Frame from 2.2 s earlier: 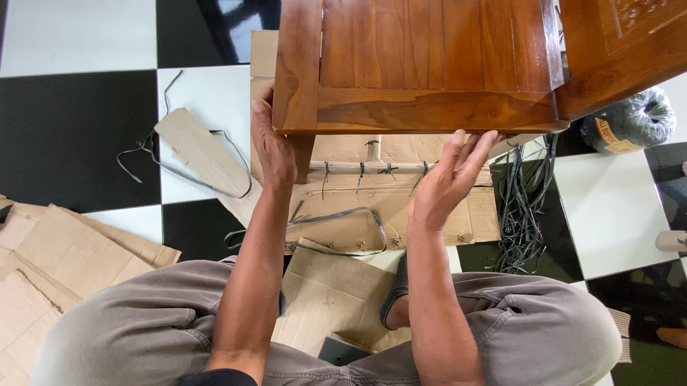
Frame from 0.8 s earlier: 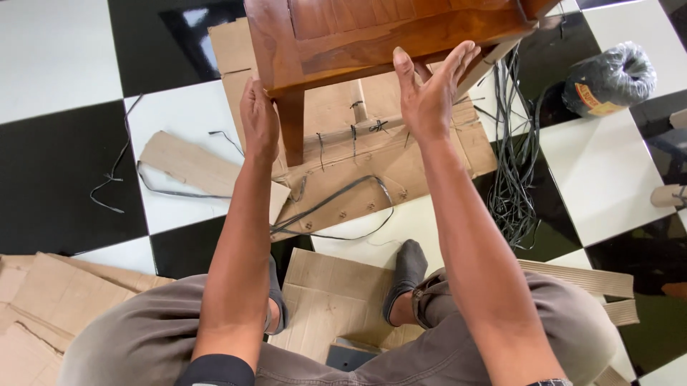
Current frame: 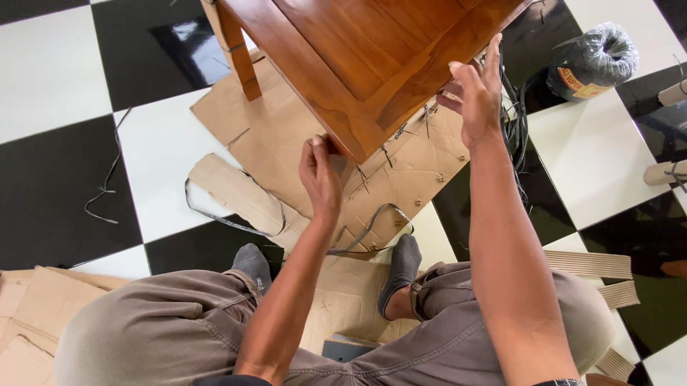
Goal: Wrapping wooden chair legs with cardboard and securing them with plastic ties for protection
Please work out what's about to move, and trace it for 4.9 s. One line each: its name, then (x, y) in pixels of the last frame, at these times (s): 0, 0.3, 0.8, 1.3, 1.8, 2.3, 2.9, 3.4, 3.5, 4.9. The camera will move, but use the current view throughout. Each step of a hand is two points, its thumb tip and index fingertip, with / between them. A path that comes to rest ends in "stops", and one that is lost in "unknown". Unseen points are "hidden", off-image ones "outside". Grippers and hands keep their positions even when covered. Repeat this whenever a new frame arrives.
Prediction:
polished wooden chair: (365, 54) (366, 69) (359, 87) stops
curved cardboard strip: (249, 204) (249, 204) (249, 204) (243, 211) (248, 210) (260, 210) (256, 198) (293, 203) (297, 204) (348, 178)
long looped black plastic tie: (231, 222) (231, 222) (231, 222) (231, 222) (225, 232) (193, 223) (206, 203) stops
left hand: (318, 139)/(337, 143) (338, 164)/(351, 164) (271, 215)/(268, 216) (281, 232)/(266, 229) (280, 230)/(279, 231) (232, 219)/(216, 229) (256, 208)/(255, 202) (287, 213)/(292, 205) (290, 211)/(295, 205) (372, 192)/(340, 159)
right hand: (455, 69)/(497, 34) (473, 77)/(498, 43) (405, 189)/(391, 199) (323, 240)/(325, 234) (318, 225)/(320, 232) (344, 216)/(341, 220) (336, 241)/(338, 235) (322, 213)/(319, 211) (325, 213)/(322, 217) (361, 197)/(361, 192)

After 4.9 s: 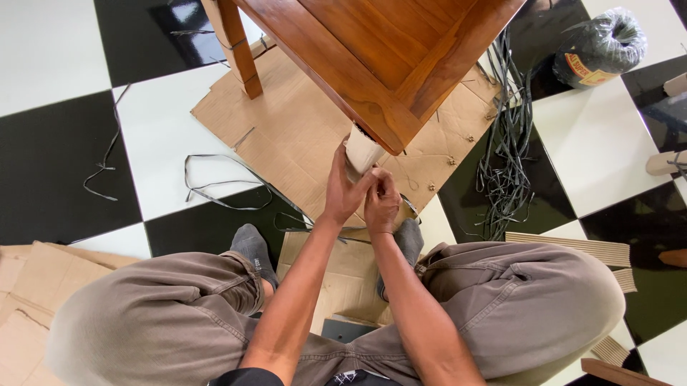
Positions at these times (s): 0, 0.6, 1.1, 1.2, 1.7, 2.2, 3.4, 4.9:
curved cardboard strip: (362, 153) (359, 153) (358, 154) (359, 154) (347, 171) stops
short black plastic tie: hidden hidden hidden hidden hidden hidden (467, 194) (397, 183)
left hand: (386, 169)/(354, 135) (385, 160)/(360, 137) (389, 161)/(359, 136) (391, 163)/(361, 139) (375, 194)/(322, 173) (370, 217)/(368, 217) (384, 219)/(383, 220) (392, 182)/(394, 186)
right hand: (374, 176)/(374, 171) (369, 179)/(374, 167) (374, 176)/(367, 172) (376, 174)/(367, 171) (396, 176)/(386, 174) (414, 187)/(413, 188) (461, 198)/(460, 193) (414, 182)/(413, 183)

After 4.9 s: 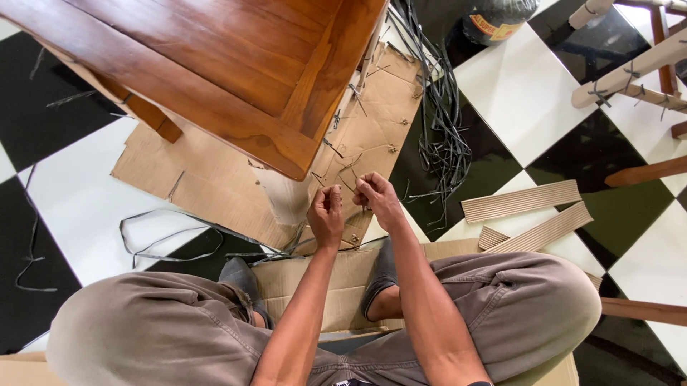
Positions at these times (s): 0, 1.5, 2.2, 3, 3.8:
curved cardboard strip: (286, 198) (284, 180) (282, 197) (274, 198) (261, 186)
short black plastic tie: (341, 187) (313, 187) (275, 193) (241, 186) (283, 191)
left hand: (335, 188)/(339, 191) (320, 181)/(286, 160) (268, 163)/(276, 150) (237, 190)/(245, 186) (276, 197)/(281, 196)
right hand: (358, 181)/(357, 183) (306, 178)/(297, 167) (285, 204)/(287, 165) (285, 200)/(304, 169) (294, 196)/(303, 195)

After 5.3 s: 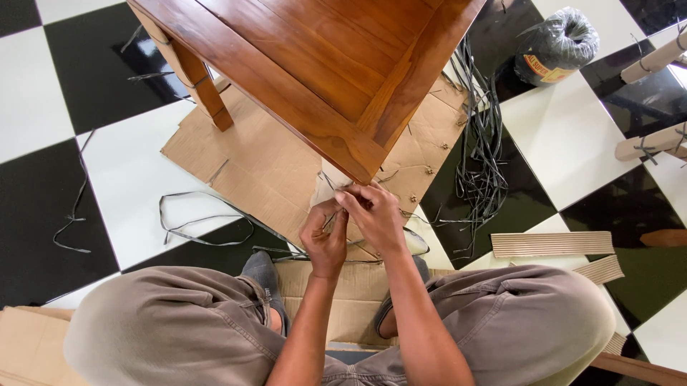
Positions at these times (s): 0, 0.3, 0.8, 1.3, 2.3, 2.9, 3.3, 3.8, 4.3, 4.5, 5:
left hand: (344, 206)/(344, 208) (345, 208)/(345, 213) (330, 203)/(326, 195) (331, 196)/(336, 192) (336, 187)/(335, 193) (334, 187)/(335, 193) (333, 187)/(333, 194) (331, 201)/(335, 201) (320, 178)/(330, 187) (326, 180)/(333, 186) (333, 181)/(336, 186)
right hand: (337, 195)/(338, 195) (336, 199)/(340, 199) (347, 199)/(346, 209) (342, 201)/(337, 195) (347, 206)/(344, 184) (339, 202)/(346, 189) (341, 200)/(341, 193) (344, 195)/(336, 189) (344, 190)/(343, 189) stops

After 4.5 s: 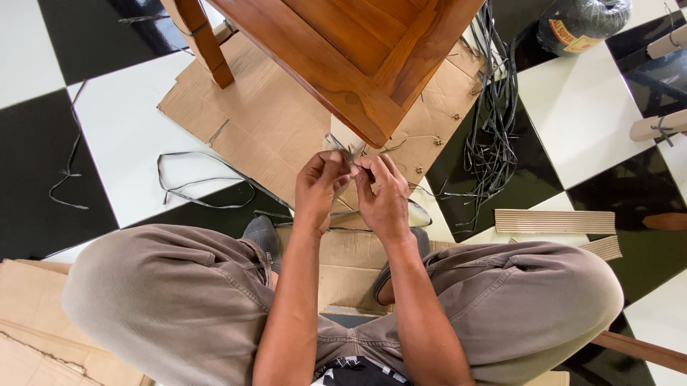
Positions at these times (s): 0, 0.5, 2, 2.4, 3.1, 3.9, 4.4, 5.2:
left hand: (334, 155)/(341, 162) (341, 158)/(344, 163) (323, 149)/(325, 153) (323, 145)/(325, 151) (323, 148)/(325, 152) (353, 168)/(351, 166) (351, 170)/(350, 169) (347, 171)/(346, 168)
right hand: (355, 169)/(355, 168) (353, 169)/(352, 164) (370, 159)/(370, 164) (369, 160)/(372, 164) (366, 163)/(366, 165) (346, 180)/(345, 181) (351, 164)/(349, 165) (349, 163)/(345, 158)

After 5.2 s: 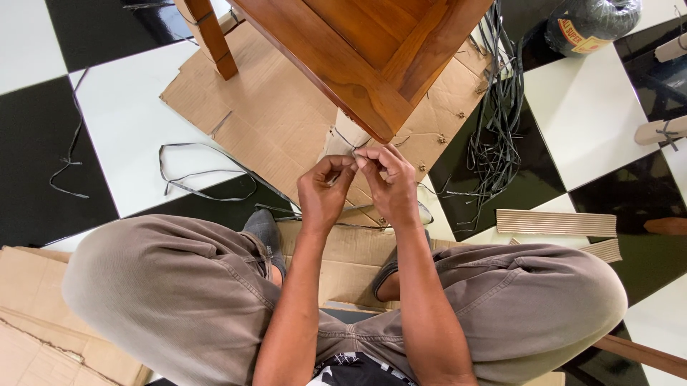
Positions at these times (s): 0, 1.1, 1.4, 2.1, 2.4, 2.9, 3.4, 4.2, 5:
left hand: (355, 167)/(353, 165) (354, 151)/(354, 159) (354, 151)/(355, 157) (351, 152)/(352, 156) (350, 154)/(351, 152) (349, 156)/(352, 149) (340, 144)/(342, 139) (362, 153)/(364, 154) (359, 150)/(358, 149)
right hand: (358, 159)/(354, 154) (361, 157)/(359, 156) (363, 155)/(368, 150) (362, 157)/(357, 153) (361, 157)/(358, 152) (360, 157)/(358, 152) (371, 156)/(374, 153) (362, 161)/(360, 166) (357, 168)/(355, 176)

